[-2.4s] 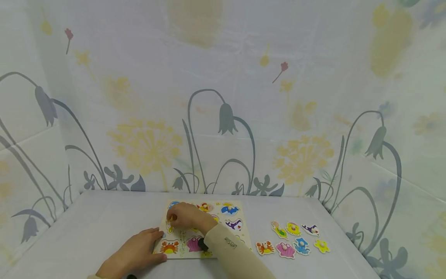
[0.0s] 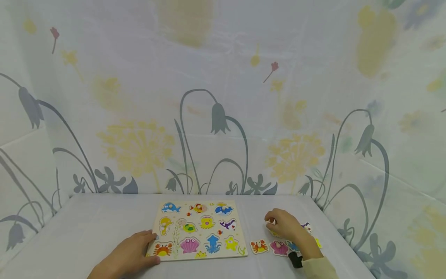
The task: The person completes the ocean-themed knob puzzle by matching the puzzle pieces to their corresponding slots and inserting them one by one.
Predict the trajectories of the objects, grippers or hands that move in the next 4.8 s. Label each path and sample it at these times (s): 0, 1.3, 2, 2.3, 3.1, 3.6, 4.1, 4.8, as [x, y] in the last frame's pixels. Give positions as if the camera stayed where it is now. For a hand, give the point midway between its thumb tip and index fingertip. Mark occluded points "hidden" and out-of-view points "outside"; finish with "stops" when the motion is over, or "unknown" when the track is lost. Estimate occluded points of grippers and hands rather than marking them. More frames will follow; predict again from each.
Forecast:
green turtle puzzle piece: hidden [272, 227] [257, 223] [245, 221] [210, 223] [193, 225] [185, 226] [185, 225]
right hand: [267, 222] [272, 228] [257, 222] [245, 220] [210, 222] [195, 224] [187, 226] [187, 226]

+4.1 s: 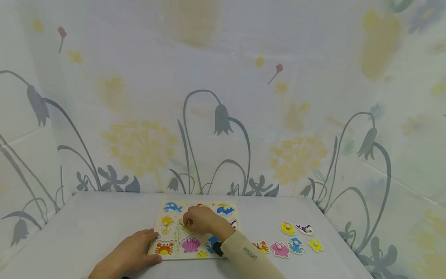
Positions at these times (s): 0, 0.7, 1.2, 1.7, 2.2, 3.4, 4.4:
right hand: [188, 226] [188, 226] [188, 225] [201, 222] [228, 225] [281, 226] [288, 226]

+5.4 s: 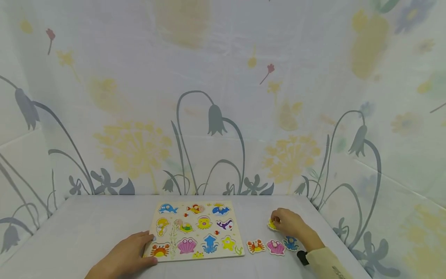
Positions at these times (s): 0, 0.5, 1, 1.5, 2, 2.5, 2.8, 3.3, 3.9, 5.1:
round yellow fish puzzle piece: [274, 225] [253, 221] [233, 221] [217, 221] [205, 222] stops
right hand: [275, 222] [253, 219] [233, 219] [218, 221] [208, 221] [204, 221] [203, 221] [208, 219] [247, 217] [291, 221]

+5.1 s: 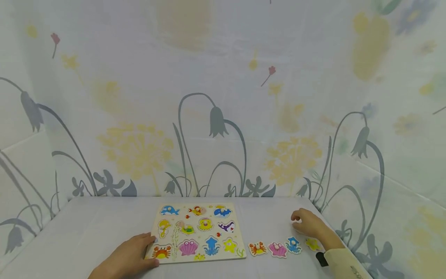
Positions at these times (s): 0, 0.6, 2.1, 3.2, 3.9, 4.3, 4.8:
purple whale puzzle piece: [298, 225] [301, 227] [269, 222] [228, 226] stops
right hand: [293, 223] [302, 229] [270, 221] [232, 226] [227, 228] [228, 228] [240, 230]

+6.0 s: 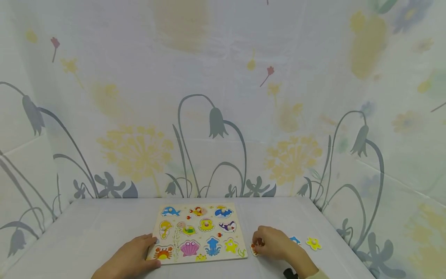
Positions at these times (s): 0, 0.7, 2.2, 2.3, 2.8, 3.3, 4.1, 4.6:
orange crab puzzle piece: [258, 249] [258, 249] [213, 243] [209, 243] [187, 247] [170, 250] [162, 252] [162, 252]
right hand: [255, 246] [259, 247] [215, 242] [211, 242] [189, 247] [174, 249] [164, 249] [164, 250]

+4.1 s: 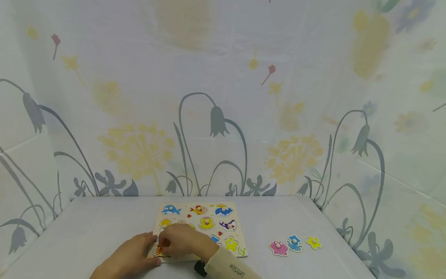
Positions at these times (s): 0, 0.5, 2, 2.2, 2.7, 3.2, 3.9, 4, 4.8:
pink shell puzzle piece: [279, 248] [279, 248] [279, 248] [279, 248] [279, 248] [279, 248] [277, 247] [277, 247] [256, 241]
right hand: [164, 248] [165, 248] [244, 239] [254, 241] [270, 243] [276, 248] [277, 247] [277, 247] [256, 239]

